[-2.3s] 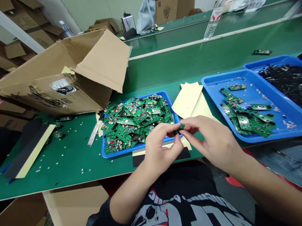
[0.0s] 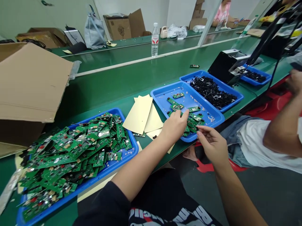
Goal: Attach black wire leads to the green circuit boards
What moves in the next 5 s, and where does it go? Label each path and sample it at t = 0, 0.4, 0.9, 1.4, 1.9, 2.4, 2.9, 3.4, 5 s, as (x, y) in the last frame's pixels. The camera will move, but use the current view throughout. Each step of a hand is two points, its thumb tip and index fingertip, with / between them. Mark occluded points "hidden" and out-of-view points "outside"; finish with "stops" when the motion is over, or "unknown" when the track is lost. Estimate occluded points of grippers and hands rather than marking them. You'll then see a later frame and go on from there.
short black tape strip: (198, 129) (158, 138) (157, 139) (157, 142) (157, 145) stops
black tape sheet with yellow backing: (97, 190) (97, 190) (97, 190) (97, 190) (97, 190) (105, 195) (102, 211) (93, 217) (112, 193)
left hand: (183, 119)/(187, 110) (152, 145)/(156, 140) (154, 147)/(157, 138) (159, 148)/(159, 139) (158, 144)/(157, 145) (118, 212)/(124, 217) outside outside/(107, 223) (124, 206)/(123, 186)
right hand: (198, 133)/(195, 128) (162, 140)/(159, 139) (160, 140)/(156, 139) (161, 144)/(157, 140) (162, 149)/(160, 147) (128, 200)/(120, 191) (143, 197)/(134, 192) (95, 225)/outside unknown

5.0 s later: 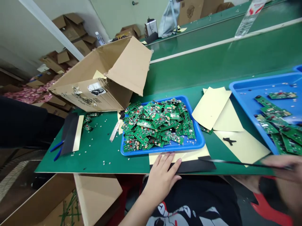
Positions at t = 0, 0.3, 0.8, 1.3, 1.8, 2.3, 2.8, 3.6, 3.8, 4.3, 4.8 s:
long black tape strip: hidden hidden hidden (236, 162) (209, 147) (220, 148) (255, 151) (205, 147) (216, 149) (209, 150) (209, 150)
green circuit board: hidden hidden (161, 123) (179, 127) (205, 167) (208, 172) (207, 167) (199, 161) (198, 161) (194, 150) (193, 155)
left hand: (179, 175)/(181, 161) (185, 179)/(179, 159) (158, 126)/(159, 120) (172, 124)/(169, 127) (205, 152)/(201, 143) (209, 159)/(201, 146) (203, 155)/(203, 147) (198, 149)/(205, 145) (197, 147)/(205, 143) (197, 149)/(205, 138) (200, 157)/(211, 153)

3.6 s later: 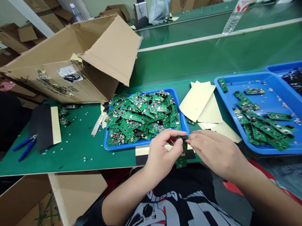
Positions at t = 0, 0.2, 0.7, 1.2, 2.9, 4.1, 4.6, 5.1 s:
long black tape strip: (188, 138) (198, 140) (192, 141) (192, 142) hidden hidden hidden (165, 145)
green circuit board: (182, 153) (181, 152) (178, 142) (177, 147) hidden hidden hidden hidden
left hand: (181, 140)/(188, 137) (180, 139)/(189, 134) (180, 140)/(188, 130) (183, 148)/(194, 144) unknown
right hand: (192, 145)/(187, 149) (190, 140)/(190, 141) (191, 141)/(194, 156) (192, 141)/(197, 150) unknown

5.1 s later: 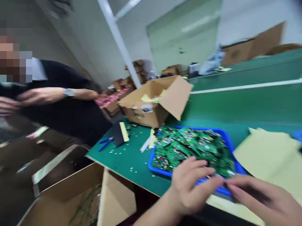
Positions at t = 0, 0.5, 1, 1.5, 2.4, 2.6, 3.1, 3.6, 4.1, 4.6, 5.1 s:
long black tape strip: (225, 183) (227, 179) (225, 179) (225, 180) (236, 174) (230, 169) (231, 171) (243, 170) (251, 189) (237, 181) (234, 179)
green circuit board: hidden (218, 175) (215, 174) (218, 175) (225, 183) (216, 178) (219, 177) (226, 171) (230, 174) (225, 170) (230, 173)
left hand: (220, 193)/(224, 185) (210, 176)/(216, 175) (211, 177)/(213, 176) (224, 186)/(217, 169) (223, 181)/(220, 159) (214, 168)/(220, 157) (221, 170)/(234, 172) (226, 180)/(242, 173) (224, 183)/(242, 179) (216, 176)/(228, 174) (226, 179)/(231, 172)
right hand: (226, 183)/(217, 179) (231, 180)/(227, 192) (226, 177)/(219, 182) (226, 181)/(217, 182) (231, 170)/(230, 177) (234, 172)/(224, 161) (248, 179)/(231, 175) (261, 188)/(245, 167) (265, 183)/(243, 173) (239, 181)/(245, 198) (237, 181)/(238, 192)

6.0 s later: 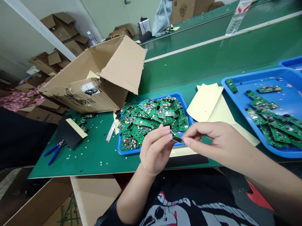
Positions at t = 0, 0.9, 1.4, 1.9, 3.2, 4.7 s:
long black tape strip: (179, 139) (179, 133) (184, 135) (207, 125) (240, 138) (200, 125)
green circuit board: (174, 136) (177, 137) (180, 138) (194, 141) hidden hidden
left hand: (174, 140)/(174, 137) (174, 138)/(181, 123) (179, 137)/(185, 129) (191, 139)/(197, 130) (244, 138)/(242, 140) (171, 118)/(170, 121)
right hand: (184, 139)/(187, 148) (181, 134)/(183, 144) (185, 135)/(189, 143) (208, 126)/(204, 131) (243, 142)/(233, 134) (198, 131)/(199, 128)

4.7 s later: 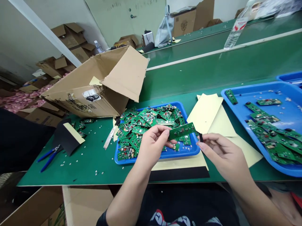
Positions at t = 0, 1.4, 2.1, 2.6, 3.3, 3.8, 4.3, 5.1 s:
long black tape strip: (201, 137) (194, 139) (196, 139) (196, 141) (195, 143) (196, 146) (196, 147) (200, 147)
green circuit board: (181, 131) (195, 155) (193, 155) (193, 158) (190, 162) (191, 160) (187, 148) (194, 146)
left hand: (172, 130)/(171, 131) (194, 146)/(194, 135) (190, 142)/(196, 134) (192, 144)/(197, 139) (197, 145)/(195, 153) (197, 149)/(204, 151) (200, 156)/(196, 139) (191, 153)/(199, 148)
right hand: (199, 144)/(200, 141) (199, 143)/(200, 147) (203, 143)/(203, 146) (207, 143)/(204, 146) (204, 144)/(198, 144) (205, 148)/(196, 148) (208, 152)/(199, 148) (205, 150)/(196, 148)

